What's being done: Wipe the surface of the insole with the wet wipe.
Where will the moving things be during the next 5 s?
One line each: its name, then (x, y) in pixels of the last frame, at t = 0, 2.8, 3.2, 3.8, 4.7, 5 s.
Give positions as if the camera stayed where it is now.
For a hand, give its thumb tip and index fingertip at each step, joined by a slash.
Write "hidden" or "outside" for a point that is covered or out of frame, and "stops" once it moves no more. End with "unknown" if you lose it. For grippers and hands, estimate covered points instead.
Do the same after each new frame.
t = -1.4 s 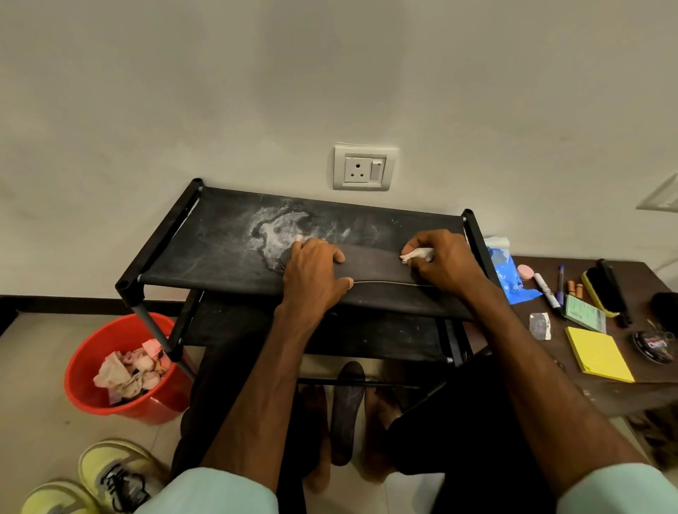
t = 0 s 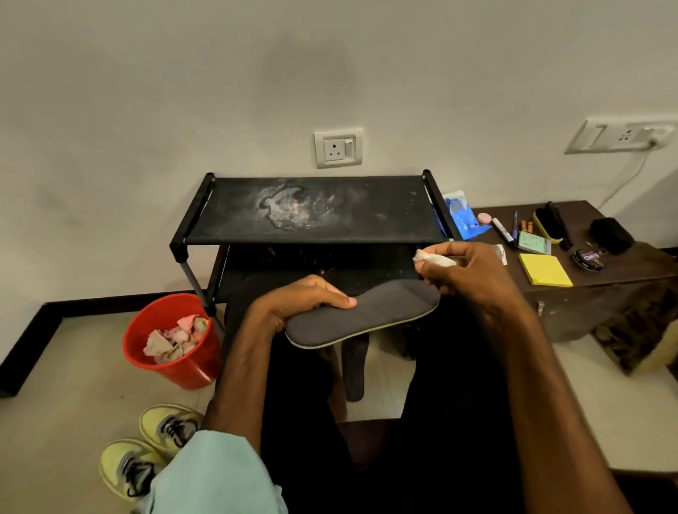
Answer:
plain dark grey insole: (366, 312) (388, 372) stops
dark insole with white scribbles: (355, 360) (354, 351) (356, 344) (362, 328) (323, 210) (338, 187)
crumpled white wet wipe: (434, 260) (383, 367) (377, 358) (365, 343) (353, 216) (362, 186)
left hand: (354, 304)/(354, 312) (360, 392)/(351, 395) unknown
right hand: (420, 268)/(420, 259) (378, 360)/(381, 363) unknown

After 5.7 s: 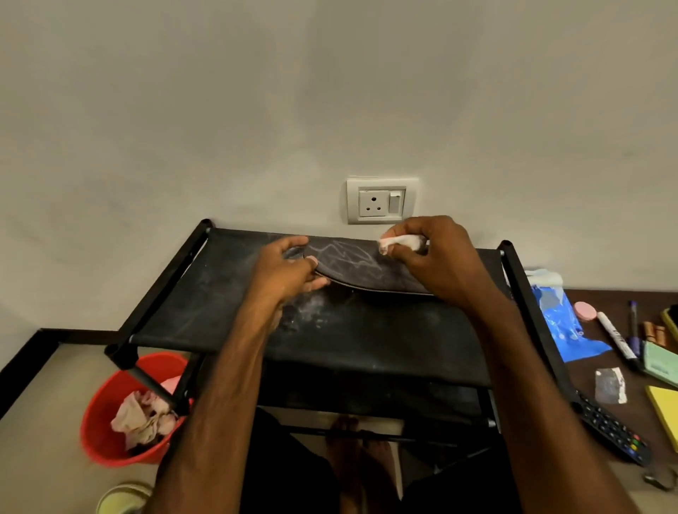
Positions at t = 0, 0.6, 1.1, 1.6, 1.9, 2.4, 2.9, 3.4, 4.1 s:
dark insole with white scribbles: (379, 267) (422, 304) (414, 304) stops
crumpled white wet wipe: (400, 244) (370, 280) (346, 292) (349, 301) (353, 306) (351, 304) (348, 292) (352, 296) (356, 286)
left hand: (316, 262)/(310, 241) (356, 322)/(349, 282) (354, 326)/(327, 267) (353, 326)/(333, 266) (352, 326)/(333, 265) (351, 329)/(330, 263) (353, 326)/(326, 261) stops
right hand: (389, 248)/(385, 237) (362, 288)/(352, 281) (340, 300)/(325, 292) (340, 306)/(331, 305) (346, 312)/(330, 307) (341, 312)/(332, 310) (338, 297)/(334, 292) (343, 302)/(336, 295) (353, 290)/(342, 284)

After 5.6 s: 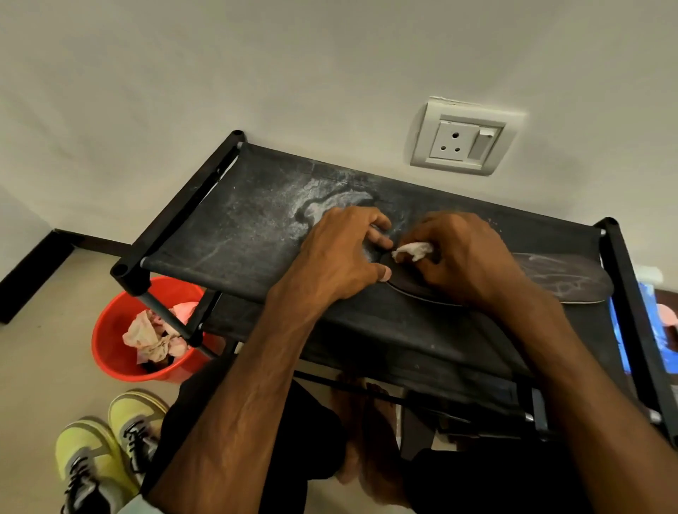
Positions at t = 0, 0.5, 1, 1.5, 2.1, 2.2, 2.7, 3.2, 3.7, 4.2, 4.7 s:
crumpled white wet wipe: (413, 251) (421, 279) (425, 287) (425, 240) (429, 245) (427, 240) (425, 236) (430, 248) (438, 284) (445, 292) (441, 238)
left hand: (393, 274)/(389, 224) (391, 273)/(401, 232) stops
right hand: (409, 257)/(393, 250) (415, 288)/(399, 275) (413, 295)/(405, 285) (420, 247)/(408, 239) (422, 249)/(412, 238) (424, 244)/(413, 234) (423, 241)/(413, 230) (422, 252)/(410, 240) (429, 290)/(418, 280) (437, 301)/(429, 291) (434, 241)/(423, 230)

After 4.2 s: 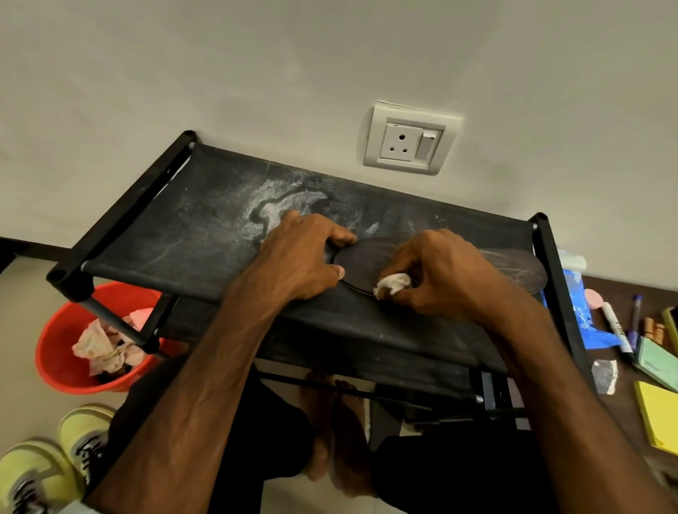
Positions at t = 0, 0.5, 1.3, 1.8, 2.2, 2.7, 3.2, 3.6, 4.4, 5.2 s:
dark insole with white scribbles: (439, 268) (437, 270) (437, 268) (440, 267) (439, 265) (428, 271) (423, 279) (426, 281) (422, 280) (420, 277)
crumpled white wet wipe: (392, 284) (388, 234) (364, 240) (366, 244) (418, 222) (402, 237) (372, 248) (387, 285) (379, 280) (377, 264)
left hand: (343, 272)/(354, 229) (342, 267)/(353, 227) (344, 278)/(342, 220) (342, 279)/(343, 226) (366, 287)/(360, 216) (369, 302)/(359, 215) (355, 285)/(348, 247) (357, 286)/(346, 247) (356, 285)/(345, 246) (348, 275)/(342, 242)
right hand: (386, 293)/(377, 284) (381, 237)/(372, 227) (358, 245)/(348, 237) (357, 248)/(351, 238) (403, 223)/(404, 218) (385, 241)/(385, 234) (366, 254)/(353, 247) (376, 296)/(363, 288) (372, 288)/(362, 280) (373, 270)/(367, 263)

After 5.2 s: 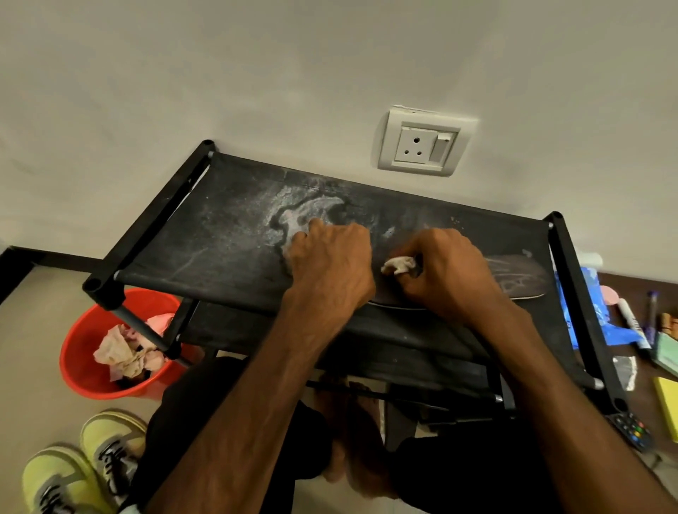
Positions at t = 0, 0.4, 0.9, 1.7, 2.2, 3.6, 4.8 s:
crumpled white wet wipe: (398, 265) (410, 272) (404, 252) (402, 283) (444, 242) (412, 254) (418, 273)
left hand: (371, 277)/(363, 244) (381, 289)/(369, 247) (379, 288)/(370, 245) (377, 285)/(371, 242) (394, 288)/(380, 235) (393, 299)/(382, 242) (393, 300)/(381, 244)
right hand: (395, 271)/(388, 265) (403, 276)/(393, 266) (397, 257)/(389, 247) (390, 291)/(383, 287) (430, 246)/(425, 237) (410, 262)/(392, 253) (410, 281)/(397, 272)

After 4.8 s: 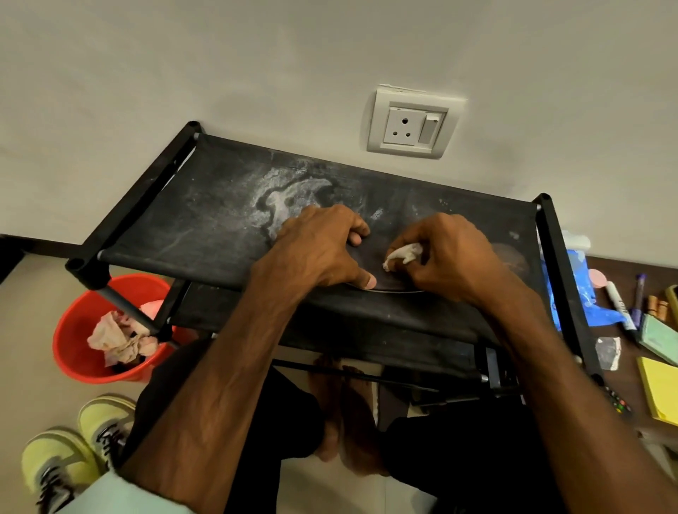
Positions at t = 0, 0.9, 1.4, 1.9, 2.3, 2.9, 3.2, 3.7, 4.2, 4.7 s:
crumpled white wet wipe: (404, 255) (395, 242) (398, 244) (415, 281) (409, 280) (416, 281) (438, 262) (437, 255) (407, 278) (394, 262)
left hand: (378, 282)/(367, 227) (378, 282)/(367, 227) (379, 281)/(367, 227) (380, 280)/(368, 225) (380, 280)/(369, 227) (378, 280)/(367, 228) (380, 281)/(371, 226) (391, 293)/(385, 223) (376, 280)/(381, 229) (374, 282)/(379, 233)
right hand: (396, 263)/(383, 255) (391, 248)/(376, 242) (395, 251)/(381, 245) (406, 288)/(393, 281) (397, 288)/(386, 279) (403, 288)/(394, 279) (423, 268)/(419, 260) (421, 254)/(419, 248) (406, 283)/(390, 279) (395, 268)/(385, 264)

